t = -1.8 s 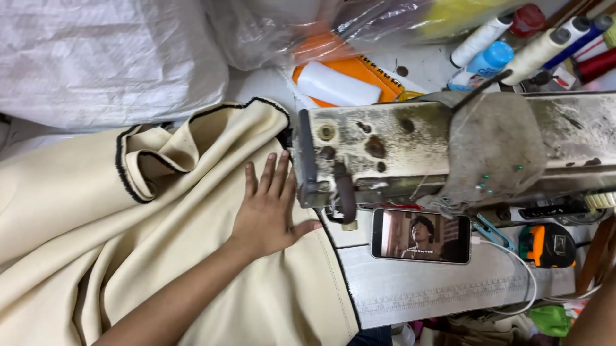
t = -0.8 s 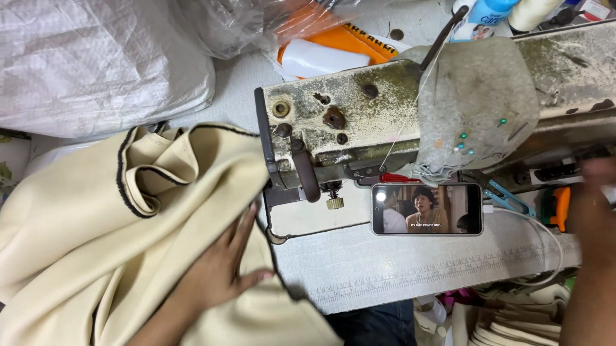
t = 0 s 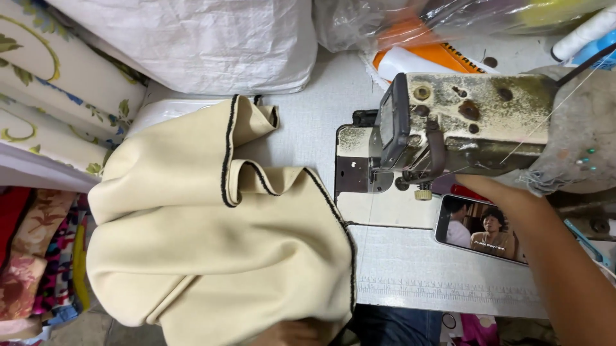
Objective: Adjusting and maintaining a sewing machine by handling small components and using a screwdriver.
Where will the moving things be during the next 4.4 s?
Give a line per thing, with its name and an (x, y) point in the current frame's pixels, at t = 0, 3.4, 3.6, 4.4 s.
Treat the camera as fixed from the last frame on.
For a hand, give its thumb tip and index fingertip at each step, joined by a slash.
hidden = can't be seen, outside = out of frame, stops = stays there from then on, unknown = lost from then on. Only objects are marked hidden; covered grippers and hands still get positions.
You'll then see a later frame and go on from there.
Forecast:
beige fabric with black edging: (217, 235) (221, 223) stops
dark metal bobbin case: hidden hidden (391, 335) (391, 303)
right hand: (431, 145)/(440, 150) (327, 272)/(334, 256) (417, 264)/(418, 262) (385, 311)/(390, 292)

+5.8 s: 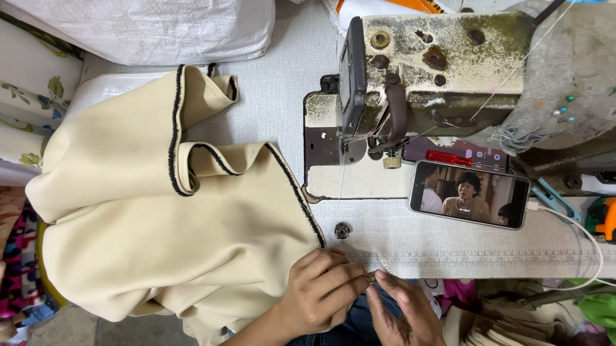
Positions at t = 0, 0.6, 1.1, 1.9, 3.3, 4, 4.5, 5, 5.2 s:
small metal bobbin with cream thread: (371, 277) (373, 280) (369, 256) (352, 246) (336, 254) (331, 251) (331, 250) (338, 256) (343, 255)
blue-handled thread snips: (552, 198) (552, 198) (552, 198) hidden (377, 266) (375, 264) (377, 265) (378, 273) (377, 272)
left hand: (351, 293)/(368, 278) (357, 274)/(358, 278) (366, 257)/(370, 253) (352, 250)/(349, 239) (339, 257)/(334, 245) (335, 253)/(333, 245) (335, 255)/(334, 246) (338, 258)/(342, 247) (343, 260)/(345, 248)
right hand: (368, 286)/(400, 283) (363, 294)/(427, 296) (413, 265)/(437, 257) (542, 247)/(515, 238) (379, 254)/(380, 256) (375, 253)/(378, 254) (379, 258)/(383, 255) (380, 272)/(384, 262) (379, 273)/(383, 261)

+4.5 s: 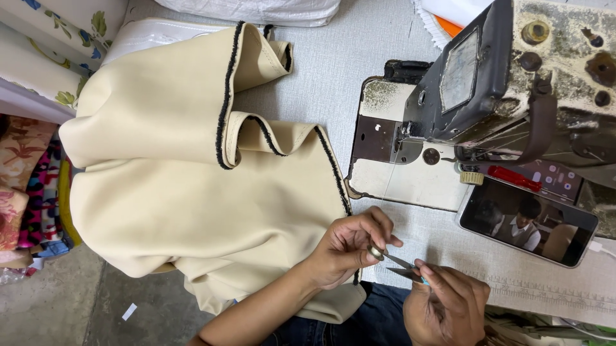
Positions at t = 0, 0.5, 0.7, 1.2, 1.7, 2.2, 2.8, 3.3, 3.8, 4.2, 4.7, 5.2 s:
small metal bobbin with cream thread: (376, 253) (383, 261) (387, 260) (391, 261) (395, 267) (393, 266) (392, 267) (387, 263) (391, 264) (390, 260) stops
blue-handled thread snips: (417, 275) (413, 282) (412, 281) (437, 279) (442, 289) (433, 283) (428, 287) (423, 286) (429, 283) (430, 281) (426, 279) (424, 280)
left hand: (380, 259)/(380, 249) (383, 263)/(389, 253) (386, 266)/(391, 253) (399, 271)/(406, 249) (398, 274)/(403, 257) (395, 270)/(401, 256) (393, 269)/(400, 258) (391, 270)/(397, 257) (391, 268)/(396, 252) (391, 261)/(396, 247) (392, 263)/(398, 249) (388, 262)/(396, 254)
right hand: (419, 267)/(427, 267) (415, 282)/(425, 274) (414, 282)/(425, 273) (441, 277)/(442, 268) (442, 300)/(449, 279) (439, 317)/(442, 277) (433, 298)/(435, 279) (426, 339)/(433, 282) (442, 287)/(438, 279) (439, 282)/(439, 276) (434, 277)/(436, 276) (444, 281)/(437, 278)

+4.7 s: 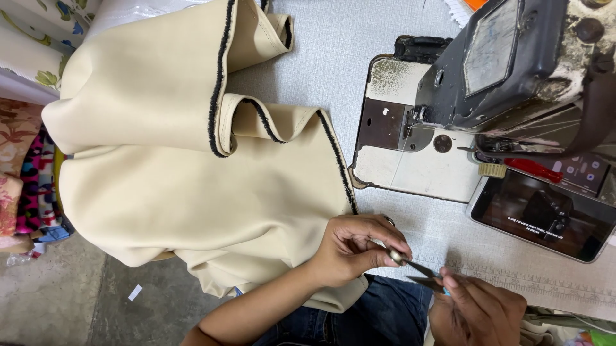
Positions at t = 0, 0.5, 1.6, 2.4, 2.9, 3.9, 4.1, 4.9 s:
small metal bobbin with cream thread: (397, 257) (394, 254) (396, 260) (389, 254) (394, 257) (384, 247) (382, 245) (387, 244)
blue-handled thread snips: (438, 283) (438, 281) (431, 287) (428, 283) (434, 283) (428, 276) (424, 275) (429, 277)
left hand: (399, 261)/(406, 245) (394, 258)/(403, 251) (397, 266)/(405, 250) (389, 258)/(402, 241) (392, 261)/(399, 247) (383, 254)/(393, 242) stops
right hand: (442, 272)/(445, 273) (452, 277)/(446, 275) (440, 285)/(438, 276) (426, 275)/(434, 274) (438, 275)/(440, 276) (432, 272)/(434, 268) (426, 272)/(432, 267) (449, 272)/(441, 272)

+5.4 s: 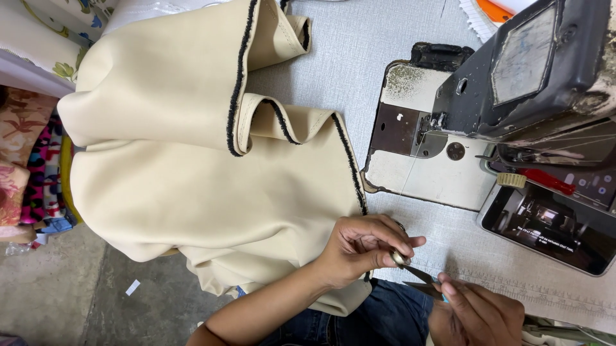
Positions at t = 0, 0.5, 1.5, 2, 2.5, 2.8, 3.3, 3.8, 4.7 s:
small metal bobbin with cream thread: (399, 259) (397, 256) hidden hidden hidden hidden hidden hidden (370, 243)
blue-handled thread snips: (436, 289) (438, 287) hidden hidden (393, 247) (394, 265) (405, 278) (415, 283) hidden

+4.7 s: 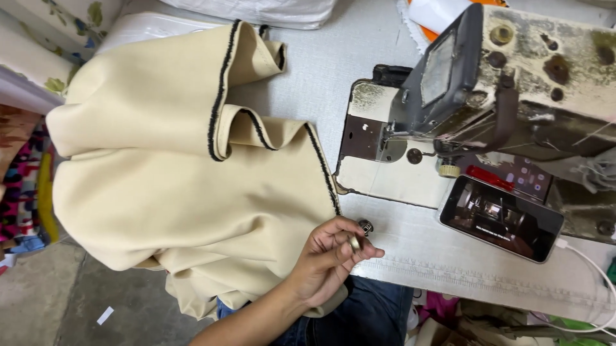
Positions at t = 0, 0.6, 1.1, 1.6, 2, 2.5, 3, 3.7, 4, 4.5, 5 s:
small metal bobbin with cream thread: (354, 243) (371, 249) (376, 260) (379, 272) (379, 269) (377, 266) (378, 269) (381, 270) (380, 271) (379, 272) (361, 263)
blue-handled thread snips: hidden hidden hidden (465, 320) (430, 293) (425, 293) (418, 294) (418, 293) (422, 297) (414, 294) (441, 280)
left hand: (353, 249)/(362, 234) (368, 257)/(368, 243) (373, 270)/(372, 255) (380, 279)/(378, 261) (380, 275)/(377, 257) (378, 271)/(378, 255) (376, 274)/(378, 261) (382, 281)/(384, 264) (382, 281)/(380, 265) (382, 283)/(377, 268) (361, 271)/(360, 257)

